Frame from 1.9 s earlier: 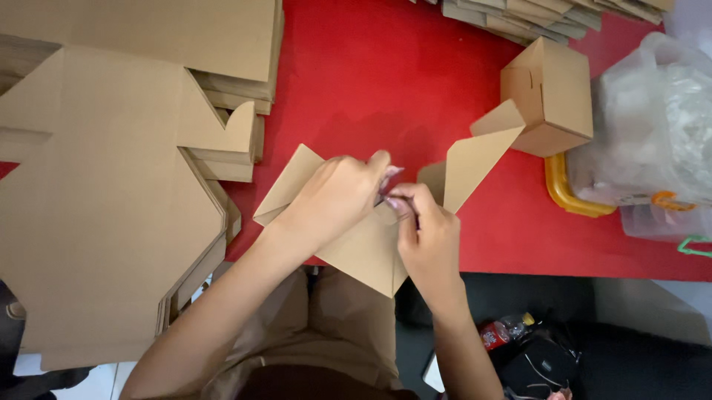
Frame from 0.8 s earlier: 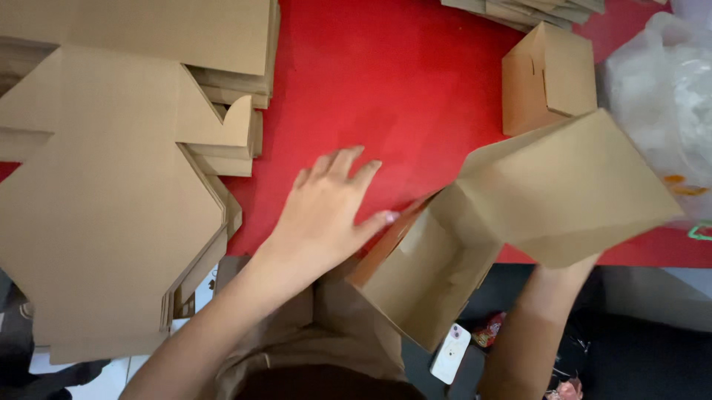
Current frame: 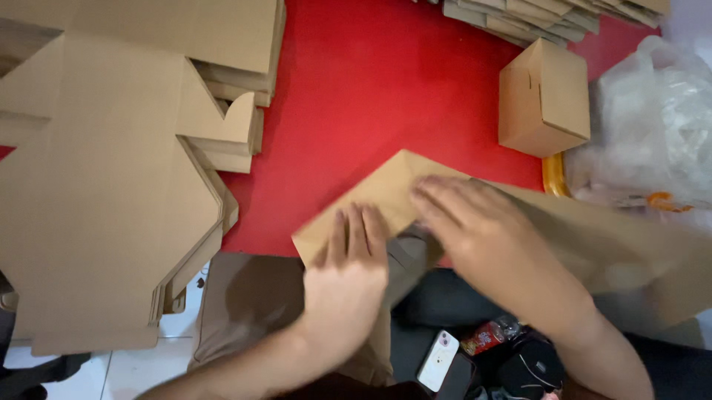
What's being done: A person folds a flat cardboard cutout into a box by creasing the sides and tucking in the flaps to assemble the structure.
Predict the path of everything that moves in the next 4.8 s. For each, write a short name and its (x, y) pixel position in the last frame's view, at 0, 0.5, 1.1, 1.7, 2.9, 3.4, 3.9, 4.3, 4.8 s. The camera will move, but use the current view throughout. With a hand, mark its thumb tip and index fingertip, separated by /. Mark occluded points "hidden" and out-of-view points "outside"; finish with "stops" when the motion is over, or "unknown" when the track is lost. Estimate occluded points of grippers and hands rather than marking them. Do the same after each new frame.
brown cardboard box with tuck-in lid: (389, 222) (372, 216) (372, 215) (376, 207) (375, 192) (378, 213) (386, 212) (383, 205) (381, 200)
left hand: (364, 235)/(367, 208) (351, 221)/(363, 203) (360, 218)/(372, 201) (369, 221)/(373, 197) (354, 262)/(342, 254) (344, 215)/(306, 231) (351, 207)/(317, 213) (350, 204)/(328, 209) (360, 189)/(340, 191)
right hand: (432, 225)/(412, 193) (440, 212)/(414, 204) (416, 217)/(410, 202) (399, 207)/(405, 180) (440, 229)/(483, 151) (400, 187)/(376, 129) (456, 163)/(436, 129) (412, 186)/(400, 100) (394, 211)/(380, 122)

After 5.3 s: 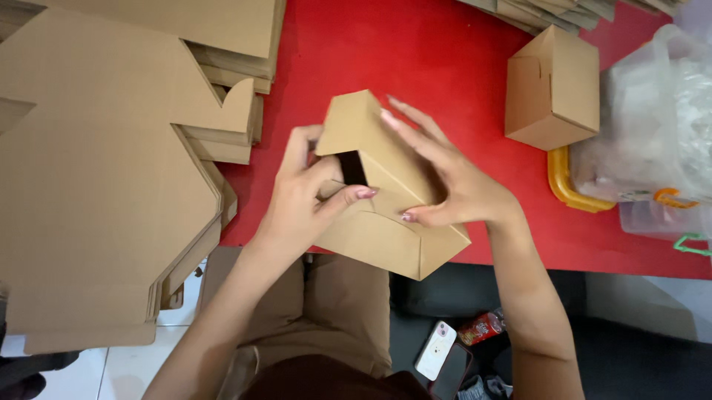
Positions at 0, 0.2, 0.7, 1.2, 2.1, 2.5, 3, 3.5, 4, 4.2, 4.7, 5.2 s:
brown cardboard box with tuck-in lid: (384, 198) (379, 196) (369, 251) (378, 263) (384, 251) (390, 240) (391, 242) (385, 238) (376, 226) (371, 221) (382, 173) (403, 170)
left hand: (366, 189)/(355, 181) (347, 188)/(306, 154) (281, 202)/(295, 173) (344, 287)/(358, 232) (341, 262)/(347, 195) (340, 236)/(341, 178) (366, 247)/(345, 191) (360, 228)/(338, 189) (354, 235)/(338, 178) (335, 209)/(328, 161) (368, 254)/(329, 160) (404, 141)/(383, 113)
right hand: (398, 214)/(382, 116) (393, 227)/(376, 119) (384, 310)/(345, 272) (360, 357)/(350, 344) (390, 294)/(375, 274) (404, 282)/(390, 240) (413, 300)/(414, 242) (402, 291)/(391, 244) (378, 279)/(354, 228) (368, 283)/(331, 209) (395, 232)/(394, 154) (426, 171)/(441, 158)

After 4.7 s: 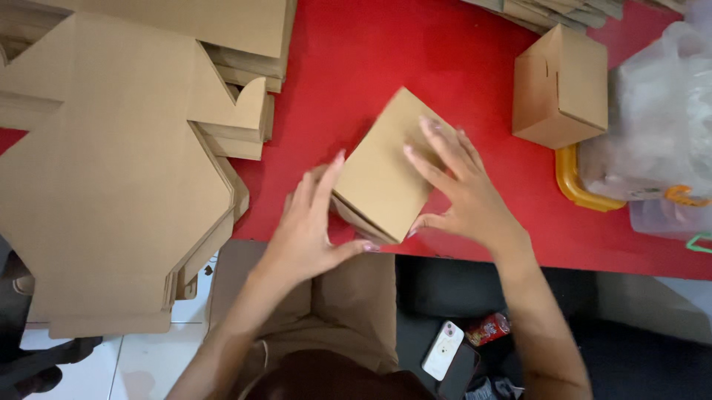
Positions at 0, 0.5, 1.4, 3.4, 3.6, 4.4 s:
brown cardboard box with tuck-in lid: (392, 167) (413, 165) (528, 58) hidden hidden (526, 61)
die-cut cardboard box blank: (131, 89) (131, 89) (131, 89) hidden outside (391, 111)
left hand: (378, 246)/(340, 154) (413, 137)/(393, 110) (461, 97)/(452, 84) outside (282, 75)/(279, 41) (313, 155)/(294, 93)
right hand: (404, 225)/(403, 148) (434, 167)/(450, 154) (488, 101)/(517, 71) unknown

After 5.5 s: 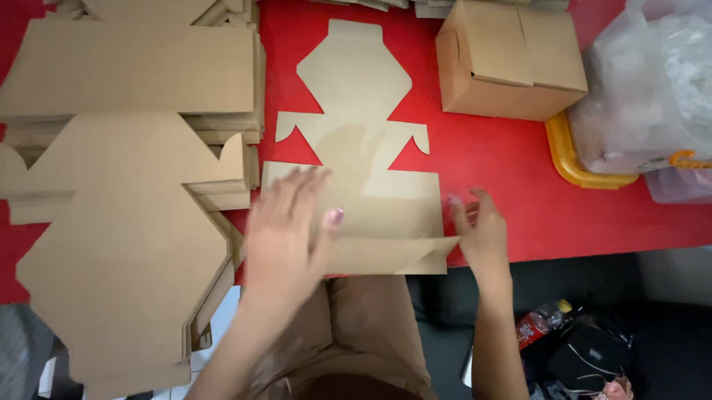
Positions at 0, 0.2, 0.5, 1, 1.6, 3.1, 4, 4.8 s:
die-cut cardboard box blank: (354, 150) (355, 147) (349, 149) (345, 146) (347, 166) (371, 169) (356, 166) (363, 174)
left hand: (340, 215)/(329, 171) (347, 259)/(313, 212) (368, 312)/(365, 227) (391, 283)/(361, 211) (311, 298)/(303, 302) (350, 151)/(309, 124) (319, 128)/(292, 135) (345, 114)/(314, 126)
right hand: (452, 201)/(469, 189) (424, 221)/(457, 198) (429, 220)/(453, 200) (383, 219)/(379, 181) (364, 258)/(372, 209) (393, 162)/(420, 159) (365, 161)/(362, 143) (359, 176)/(361, 142)

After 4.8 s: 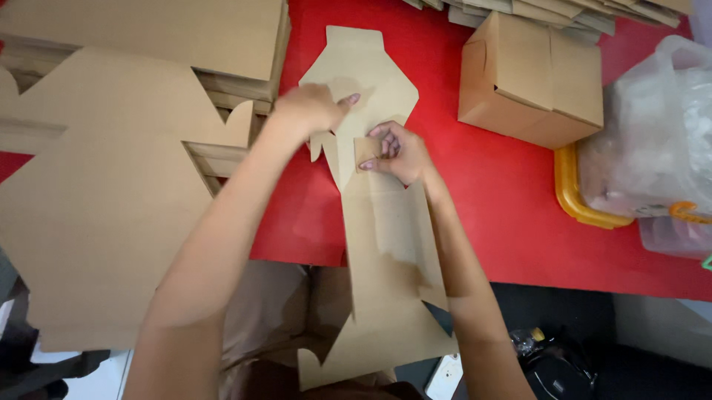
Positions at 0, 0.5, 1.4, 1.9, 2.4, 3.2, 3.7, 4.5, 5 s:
die-cut cardboard box blank: (369, 167) (368, 162) (367, 174) (363, 180) (361, 179) (366, 177) (361, 163) (355, 177) (337, 171)
left hand: (362, 101)/(328, 108) (367, 167)/(374, 125) (353, 133)/(352, 115) (337, 85)/(313, 68) (331, 92)/(305, 67) (365, 46)/(356, 58) (415, 71)/(353, 40) (354, 156)/(358, 141) (335, 152)/(344, 123)
right hand: (364, 169)/(371, 135) (400, 125)/(400, 113) (391, 99)/(409, 84) (388, 65)/(393, 59) (353, 109)/(357, 71) (403, 26)/(398, 30) outside/(440, 3) (423, 127)/(427, 97) (388, 199)/(338, 182)

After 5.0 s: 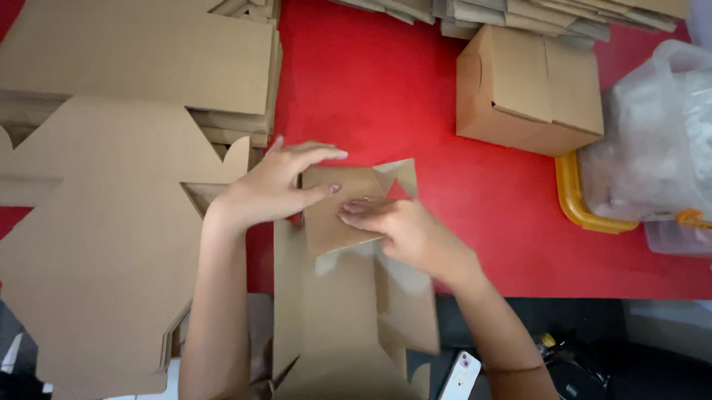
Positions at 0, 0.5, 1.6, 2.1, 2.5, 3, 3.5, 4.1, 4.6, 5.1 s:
die-cut cardboard box blank: (339, 206) (368, 192) (360, 188) (351, 210) (353, 209) (337, 147) (341, 155) (349, 162) (349, 167) (352, 170)
left hand: (338, 192)/(345, 158) (253, 288)/(268, 256) (321, 369)/(317, 324) outside/(303, 337) (269, 366)/(274, 307) (319, 300)/(257, 272) (345, 275)/(324, 285) (320, 268)/(311, 293) (332, 248)/(323, 263) (320, 253)/(316, 273)
right hand: (392, 233)/(341, 219) (467, 110)/(491, 70) (366, 374)/(388, 336) (533, 395)/(475, 324) (435, 275)/(432, 250) (341, 211)/(354, 205) (347, 230)/(342, 229) (347, 225)/(350, 229) (334, 233)/(334, 232) (343, 226)/(348, 226)

